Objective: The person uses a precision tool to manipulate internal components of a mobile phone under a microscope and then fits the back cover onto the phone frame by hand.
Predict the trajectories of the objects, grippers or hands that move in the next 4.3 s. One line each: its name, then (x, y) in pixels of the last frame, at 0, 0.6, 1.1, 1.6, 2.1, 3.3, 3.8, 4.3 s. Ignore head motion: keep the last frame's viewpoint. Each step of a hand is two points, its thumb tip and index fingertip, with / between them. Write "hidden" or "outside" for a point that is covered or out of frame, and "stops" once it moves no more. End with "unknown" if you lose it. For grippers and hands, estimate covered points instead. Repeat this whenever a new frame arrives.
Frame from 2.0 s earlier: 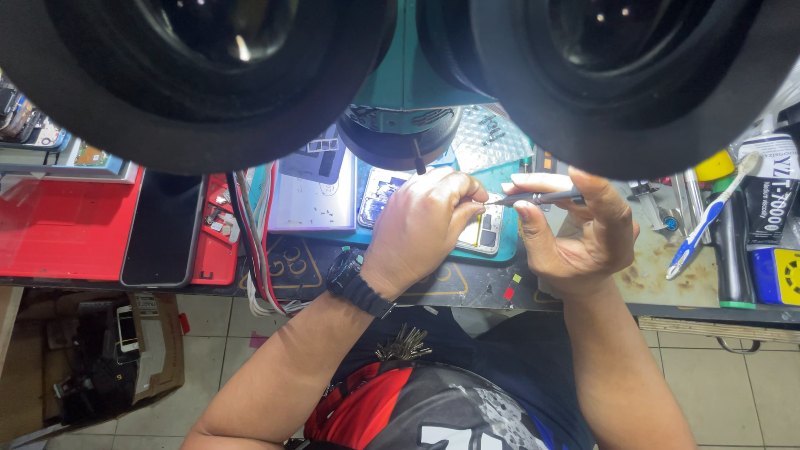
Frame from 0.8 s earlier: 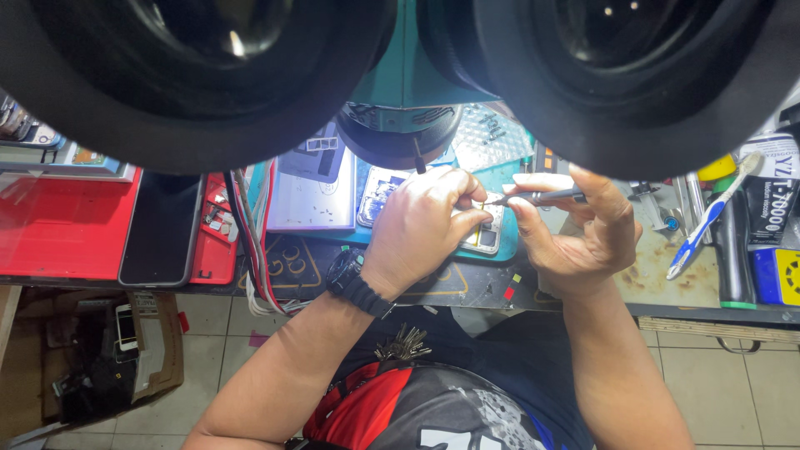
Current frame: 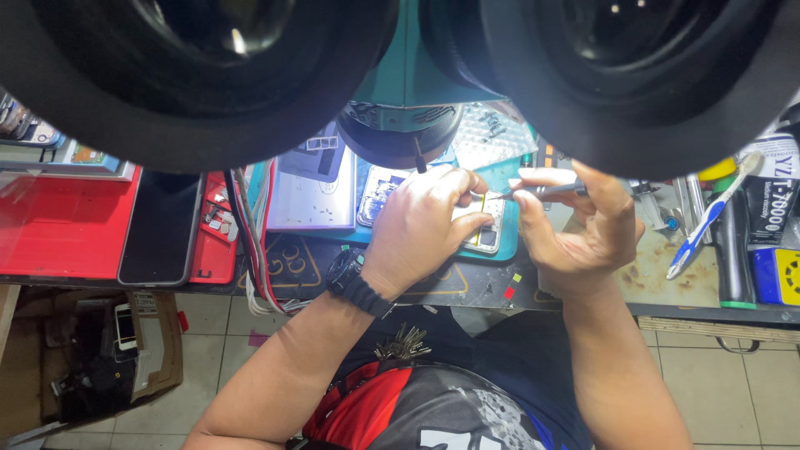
dark precision screwdriver: (545, 191) (541, 174) (516, 168) (508, 163) (512, 163) (555, 212) (549, 220) (539, 232)
left hand: (494, 222)/(480, 193) (493, 225)/(482, 191) (415, 199)/(411, 185) (306, 201)/(300, 199) (312, 179)/(297, 181) (488, 221)/(476, 209) (487, 224)/(478, 217) (492, 236)/(477, 221)
right hand: (522, 187)/(573, 159) (515, 176)/(559, 134) (513, 167)/(526, 131) (510, 163)/(509, 121) (505, 147)/(510, 117) (544, 216)/(610, 175) (539, 223)/(599, 187) (529, 235)/(562, 204)

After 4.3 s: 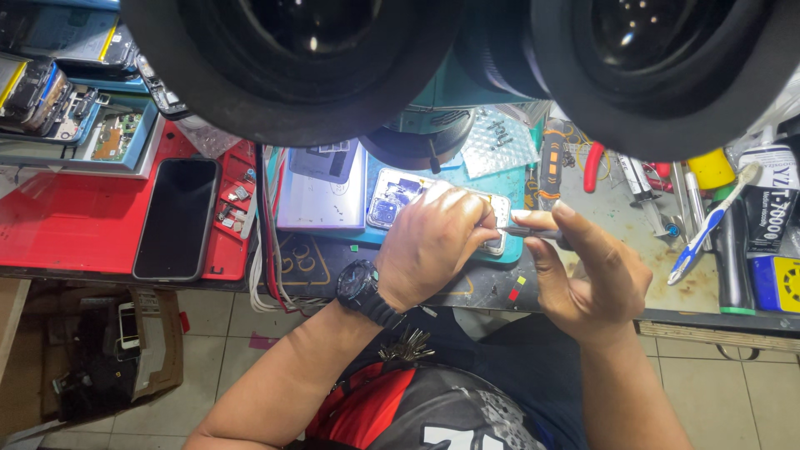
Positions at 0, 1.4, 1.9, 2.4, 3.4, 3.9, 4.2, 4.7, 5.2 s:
dark precision screwdriver: (542, 234) (547, 247) (548, 247) (546, 248) (523, 233) (525, 226) (527, 233) (526, 223) (525, 226)
left hand: (497, 238)/(483, 223) (497, 281)/(494, 247) (497, 279)/(494, 249) (497, 283)/(493, 248) (446, 245)/(441, 229) (313, 202)/(324, 201) (319, 199)/(319, 205) (473, 252)/(461, 244) (471, 240)/(468, 234)
right hand: (533, 237)/(565, 206) (526, 245)/(563, 217) (526, 248)/(560, 218) (532, 250)/(558, 220) (523, 223)/(538, 198) (530, 219)/(543, 186) (520, 219)/(533, 189) (527, 227)/(538, 184) (513, 246)/(541, 193)

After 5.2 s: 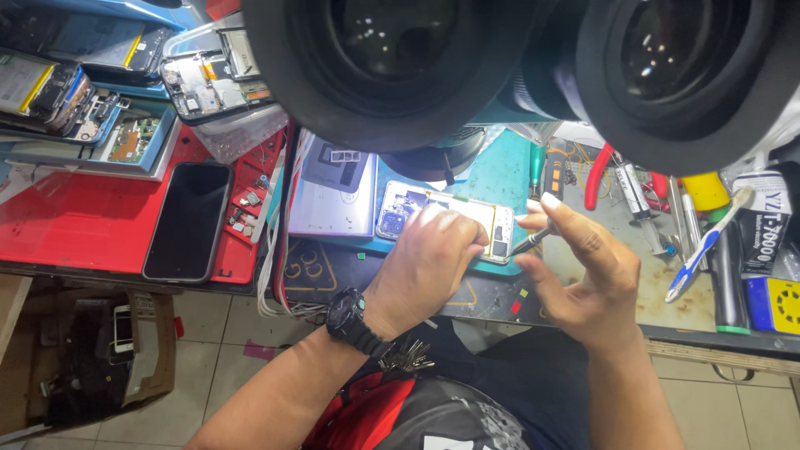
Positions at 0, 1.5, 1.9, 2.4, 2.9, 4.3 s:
dark precision screwdriver: (535, 239) (538, 252) (530, 251) (526, 254) (526, 253) (525, 243)
left hand: (482, 251)/(479, 245) (490, 261)/(483, 243) (491, 260)/(483, 242) (489, 261)/(484, 242) (493, 270)/(491, 244) (345, 204)/(342, 198)
right hand: (522, 258)/(553, 208) (512, 258)/(567, 228) (515, 256)/(557, 232) (512, 258)/(551, 235) (511, 257)/(548, 231) (511, 243)/(535, 218)

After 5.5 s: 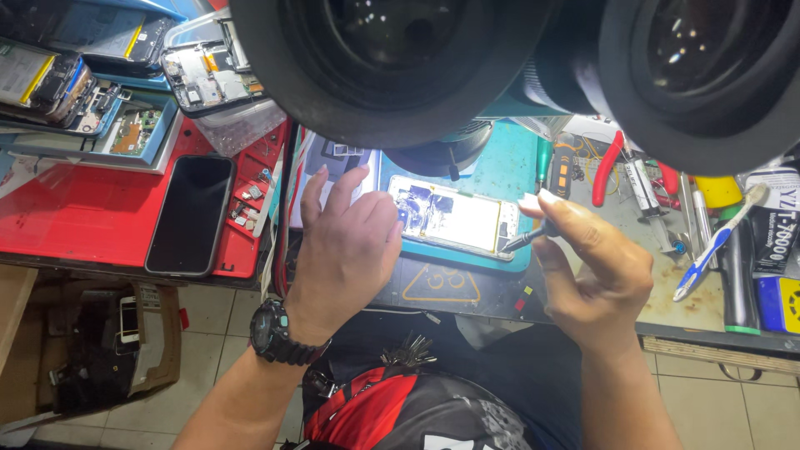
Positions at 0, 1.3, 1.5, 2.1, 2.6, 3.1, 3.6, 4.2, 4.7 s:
dark precision screwdriver: (530, 236) (484, 239) (483, 238) (490, 177) (494, 183) (499, 188) (486, 186) stops
opened white phone frame: (452, 217) (469, 213) (469, 213) (476, 221) stops
left hand: (400, 226)/(390, 221) (441, 242)/(433, 229) (442, 242)/(434, 230) (447, 210)/(436, 201) (448, 203)/(442, 194) (451, 204)/(444, 197) (445, 207)/(450, 199) (448, 219)/(451, 195) (438, 251)/(433, 204)
right hand: (538, 241)/(550, 204) (479, 241)/(512, 219) (478, 239)/(514, 212) (465, 181)/(515, 139) (480, 187)/(517, 141) (485, 189)/(522, 152) (473, 187)/(496, 144) (476, 187)/(490, 149) (480, 187)/(485, 151)

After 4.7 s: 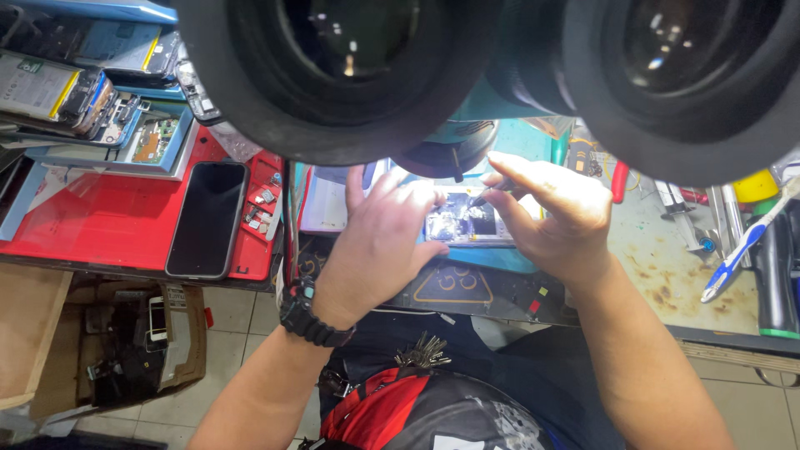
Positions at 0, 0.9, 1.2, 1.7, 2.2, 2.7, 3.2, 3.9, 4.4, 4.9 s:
dark precision screwdriver: (498, 188) (491, 186) (489, 182) (492, 180) (511, 184) (514, 185) (513, 174) (503, 165) (491, 169) (489, 169)
left hand: (446, 252)/(440, 205) (353, 214)/(348, 223) (369, 199)/(360, 197) (451, 205)/(443, 201) (459, 203)/(450, 195) (469, 204)/(458, 196) (475, 202)/(463, 194) (454, 206)/(473, 186) (349, 207)/(347, 196) (356, 215)/(346, 220)
right hand: (488, 187)/(492, 150) (500, 186)/(502, 150) (491, 184)/(495, 136) (494, 181)/(498, 139) (503, 179)/(526, 148) (511, 179)/(549, 152) (496, 174)/(544, 137) (493, 166)/(522, 128) (508, 163)/(517, 125) (495, 156)/(506, 139)

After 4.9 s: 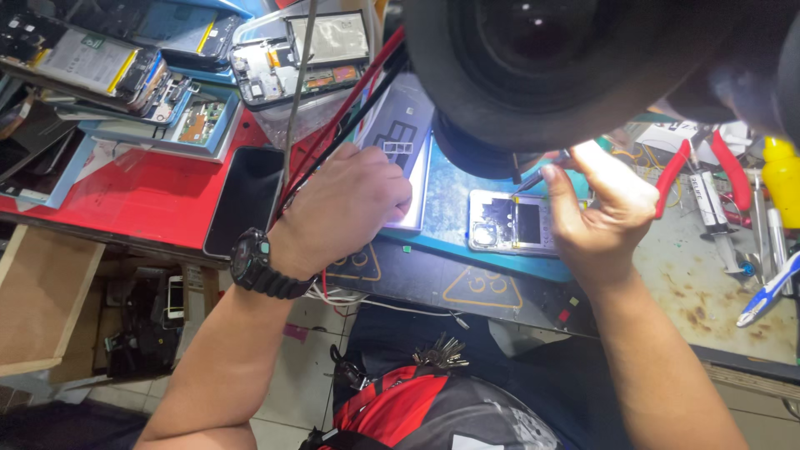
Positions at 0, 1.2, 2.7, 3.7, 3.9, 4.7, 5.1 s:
dark precision screwdriver: (540, 175) (564, 192) (537, 215) (531, 214) (527, 209) (528, 200) (531, 200)
left hand: (399, 210)/(389, 214) (489, 240)/(488, 227) (487, 230)/(471, 224) (490, 233)/(473, 226) (495, 246)/(486, 221) (479, 232)/(479, 214) (463, 222)/(468, 204)
right hand: (547, 163)/(561, 147) (564, 191)/(612, 152) (518, 213)/(572, 182) (520, 212)/(561, 180) (524, 199)/(556, 168) (529, 202)/(542, 168) (531, 204)/(545, 164)

